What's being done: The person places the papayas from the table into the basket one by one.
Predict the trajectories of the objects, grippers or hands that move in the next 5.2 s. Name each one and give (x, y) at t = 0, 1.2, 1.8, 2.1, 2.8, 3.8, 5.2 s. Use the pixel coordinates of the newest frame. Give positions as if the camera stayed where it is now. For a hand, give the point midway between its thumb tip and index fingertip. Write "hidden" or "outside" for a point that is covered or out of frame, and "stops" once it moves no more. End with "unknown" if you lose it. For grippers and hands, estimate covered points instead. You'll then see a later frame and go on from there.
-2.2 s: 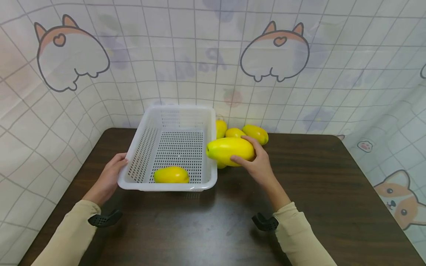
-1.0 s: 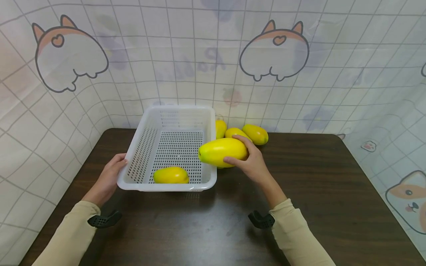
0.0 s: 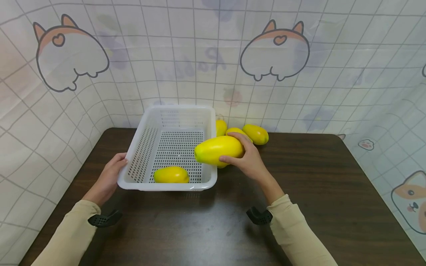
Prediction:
yellow papaya: (219, 151) (214, 150) (209, 153) (208, 154) (166, 145) stops
right hand: (225, 145) (220, 143) (217, 144) (215, 144) (217, 144) (224, 144) (236, 140)

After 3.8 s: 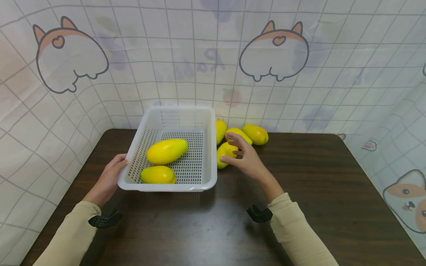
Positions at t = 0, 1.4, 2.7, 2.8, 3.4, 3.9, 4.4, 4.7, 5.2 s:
right hand: (223, 145) (235, 141) (244, 138) (245, 137) (251, 136) (253, 136) (255, 135) stops

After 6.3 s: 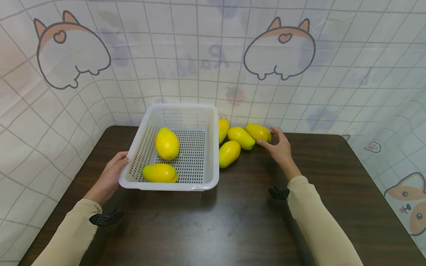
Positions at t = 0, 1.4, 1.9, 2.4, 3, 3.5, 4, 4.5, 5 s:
yellow papaya: (258, 133) (258, 133) (258, 133) (258, 132) (258, 132) (260, 131) (259, 128) (255, 124) (252, 122)

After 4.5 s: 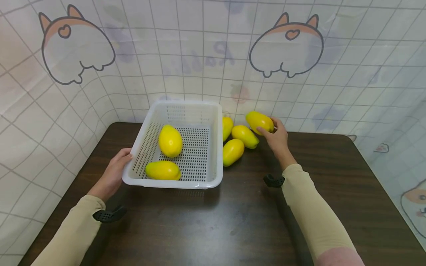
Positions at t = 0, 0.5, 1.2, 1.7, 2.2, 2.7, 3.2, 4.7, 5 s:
yellow papaya: (260, 123) (257, 120) (252, 118) (248, 116) (243, 116) (237, 117) (232, 118) (217, 114) (216, 114)
right hand: (262, 123) (259, 121) (254, 118) (251, 117) (246, 117) (240, 117) (236, 118) (221, 112) (219, 112)

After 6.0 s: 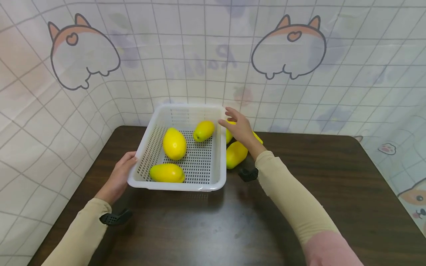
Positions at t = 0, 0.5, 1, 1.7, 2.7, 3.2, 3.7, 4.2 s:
right hand: (221, 115) (226, 115) (233, 117) (240, 120) (247, 126) (247, 129) (247, 131) (247, 133)

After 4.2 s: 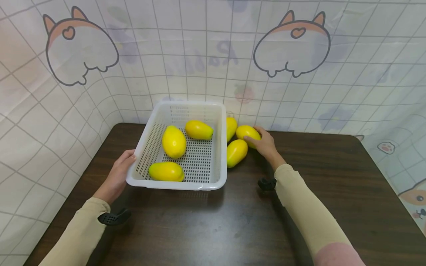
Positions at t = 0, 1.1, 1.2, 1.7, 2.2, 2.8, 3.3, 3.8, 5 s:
yellow papaya: (250, 136) (251, 134) (251, 134) (248, 131) (245, 128) (242, 126) (240, 125) (240, 124) (232, 120)
right hand: (248, 131) (250, 129) (250, 129) (247, 127) (244, 123) (241, 122) (239, 121) (239, 119) (231, 116)

